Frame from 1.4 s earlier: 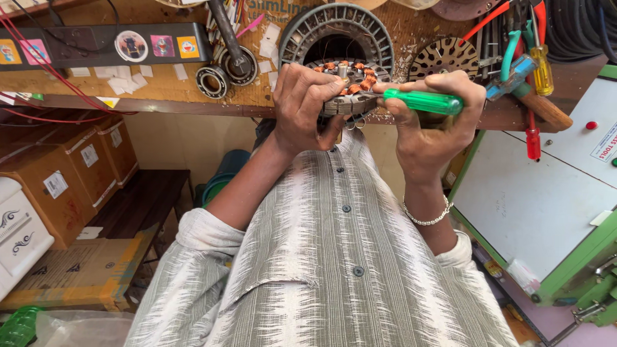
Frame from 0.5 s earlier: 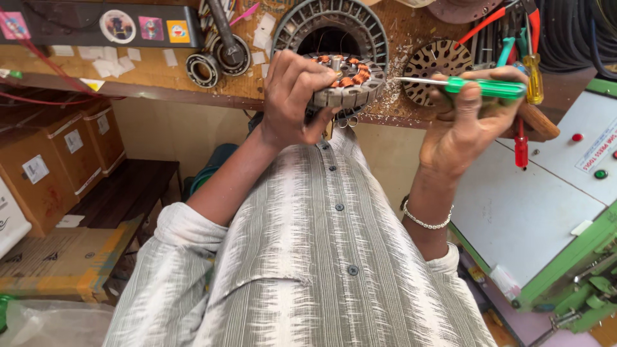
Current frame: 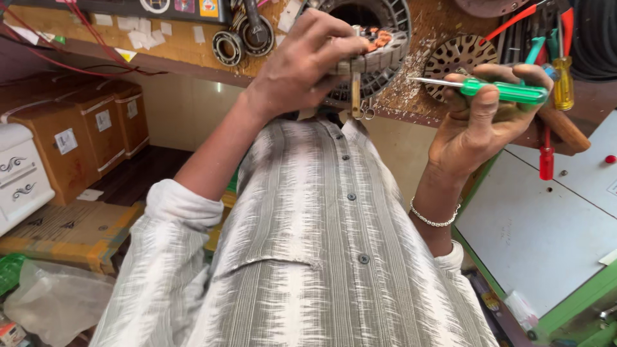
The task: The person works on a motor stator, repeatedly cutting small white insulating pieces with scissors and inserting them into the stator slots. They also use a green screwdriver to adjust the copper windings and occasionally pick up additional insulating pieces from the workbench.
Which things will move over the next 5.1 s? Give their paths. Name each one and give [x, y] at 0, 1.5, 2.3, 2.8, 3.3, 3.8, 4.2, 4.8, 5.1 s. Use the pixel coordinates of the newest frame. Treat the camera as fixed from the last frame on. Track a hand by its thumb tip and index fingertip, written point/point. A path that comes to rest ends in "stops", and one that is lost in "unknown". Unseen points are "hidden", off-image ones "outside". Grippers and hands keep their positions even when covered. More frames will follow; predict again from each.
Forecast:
motor stator with copper windings: [362, 52] [356, 67] [346, 69] [345, 66] [346, 64] [348, 59] [336, 81] stops
green-handled screwdriver: [485, 90] [406, 95] [393, 72] hidden hidden hidden hidden hidden hidden
left hand: [346, 76]/[361, 43] [347, 68]/[373, 41] [331, 76]/[334, 27] [325, 76]/[329, 51] [327, 77]/[333, 49] [337, 72]/[338, 44] unknown
right hand: [490, 92]/[518, 77] [391, 89]/[416, 84] [385, 68]/[400, 61] [360, 84]/[371, 41] [348, 77]/[354, 41] [350, 72]/[361, 41] [396, 82]/[401, 80] [354, 133]/[354, 118] [355, 133]/[369, 113]

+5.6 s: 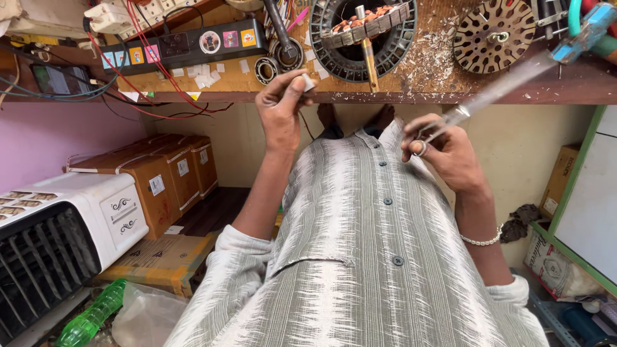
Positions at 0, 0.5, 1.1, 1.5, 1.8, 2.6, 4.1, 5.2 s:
metal scissors: [463, 113] [381, 113] [377, 115] [375, 117] [427, 81] [422, 76] stops
small white insulating piece: [308, 83] [369, 74] [367, 76] [365, 77] [361, 74] [369, 113] [375, 109] [374, 133]
left hand: [301, 77]/[304, 69] [366, 65]/[369, 61] [363, 69]/[366, 65] [361, 67]/[362, 68] [355, 72]/[362, 60] [363, 109]/[364, 109] [374, 111]/[372, 104] [368, 135]/[369, 130]
right hand: [407, 150]/[405, 129] [377, 176]/[363, 144] [376, 175]/[363, 149] [376, 174]/[369, 159] [403, 133]/[399, 122] [378, 113]/[380, 94] [387, 113]/[385, 101] [374, 132]/[380, 131]

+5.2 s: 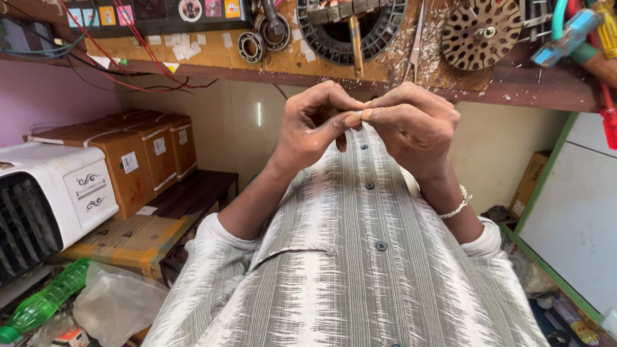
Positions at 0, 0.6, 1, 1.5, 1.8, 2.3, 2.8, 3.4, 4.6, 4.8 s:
motor stator with copper windings: [351, 9] [351, 9] [351, 9] [351, 9] [351, 9] [351, 9] outside outside outside outside
small white insulating piece: [362, 113] [362, 104] [360, 107] [375, 127] [365, 126] [389, 54] [378, 18] [371, 13] outside outside
left hand: [356, 115]/[358, 109] [358, 106]/[350, 102] [354, 111]/[354, 102] [368, 142]/[371, 115] [363, 129]/[356, 119] [363, 46]/[358, 0] [365, 12]/outside [364, 3]/outside [369, 8]/outside [370, 2]/outside
right hand: [363, 111]/[369, 110] [360, 99]/[369, 92] [359, 109]/[369, 98] [384, 120]/[388, 115] [374, 120]/[375, 117] [393, 52]/[404, 47] [386, 18]/[390, 18] [377, 12]/[382, 10] outside outside

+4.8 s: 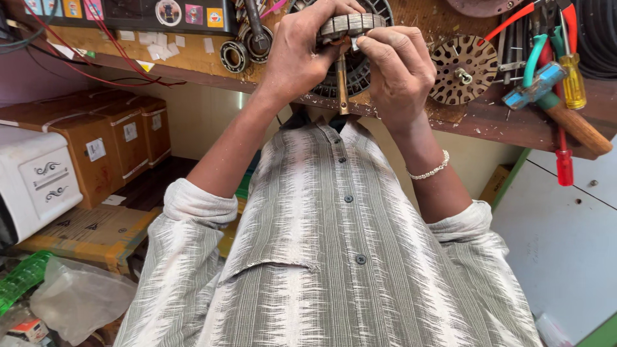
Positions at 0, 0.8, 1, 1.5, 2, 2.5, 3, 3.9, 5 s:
motor stator with copper windings: [345, 28] [332, 35] [335, 33] [340, 32] [333, 31] [331, 34] [339, 29] [318, 23] [317, 44]
small white insulating piece: [355, 43] [356, 39] [363, 39] [363, 39] [361, 44] [358, 41] [356, 39] [355, 29] hidden
left hand: [347, 42]/[354, 17] [344, 53]/[356, 12] [344, 46]/[359, 8] [347, 51]/[353, 15] [351, 47]/[361, 16] [344, 52]/[355, 2] [352, 47]/[364, 14] [356, 41]/[355, 16] [351, 57]/[363, 21]
right hand: [366, 43]/[362, 37] [366, 44]/[367, 36] [372, 41]/[375, 36] [371, 41]/[374, 37] [376, 41]/[370, 34] [364, 43]/[367, 36] [367, 42]/[366, 36] [367, 38]/[359, 32] [365, 51]/[355, 46]

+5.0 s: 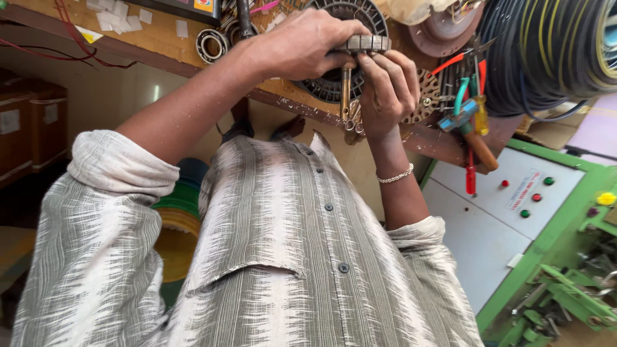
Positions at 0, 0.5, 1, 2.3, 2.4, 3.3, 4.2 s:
motor stator with copper windings: [355, 43] [336, 66] [333, 69] [335, 63] [338, 57] [333, 64] [345, 58]
left hand: [350, 66]/[365, 36] [332, 94]/[338, 33] [333, 86]/[326, 50] [333, 74]/[326, 44] [328, 80]/[322, 45] [325, 87]/[326, 53] [338, 81]/[334, 46]
right hand: [367, 62]/[363, 56] [333, 85]/[359, 51] [332, 82]/[347, 54] [342, 81]/[357, 46] [354, 83]/[375, 55] [382, 122]/[380, 118] [390, 104]/[383, 103]

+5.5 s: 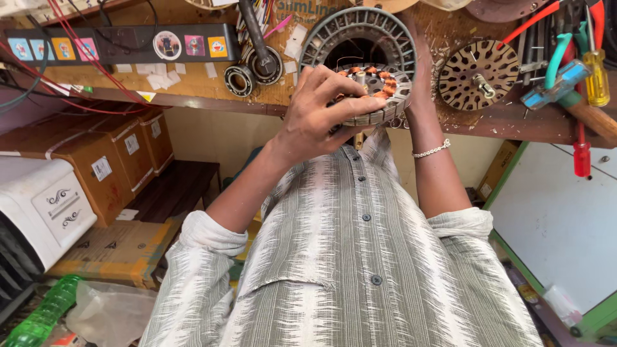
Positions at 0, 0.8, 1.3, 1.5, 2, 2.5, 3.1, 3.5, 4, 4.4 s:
green-handled screwdriver: hidden hidden [574, 97] [546, 114] [474, 113] [448, 118] [452, 112] [459, 111] [571, 107] [603, 105]
left hand: [365, 125]/[380, 103] [375, 117]/[373, 90] [375, 115]/[370, 94] [376, 115]/[366, 95] [380, 117]/[363, 93] [381, 117]/[363, 93] [383, 119]/[363, 95] [383, 118]/[361, 94] [388, 115]/[388, 90] [390, 114]/[388, 91]
right hand: [402, 30]/outside [415, 42]/[422, 7] [573, 103]/outside [529, 128]/[588, 90] [453, 119]/[560, 87] [428, 119]/[478, 103] [436, 110]/[473, 94] [443, 111]/[484, 88] [563, 107]/[604, 101] [601, 109]/outside

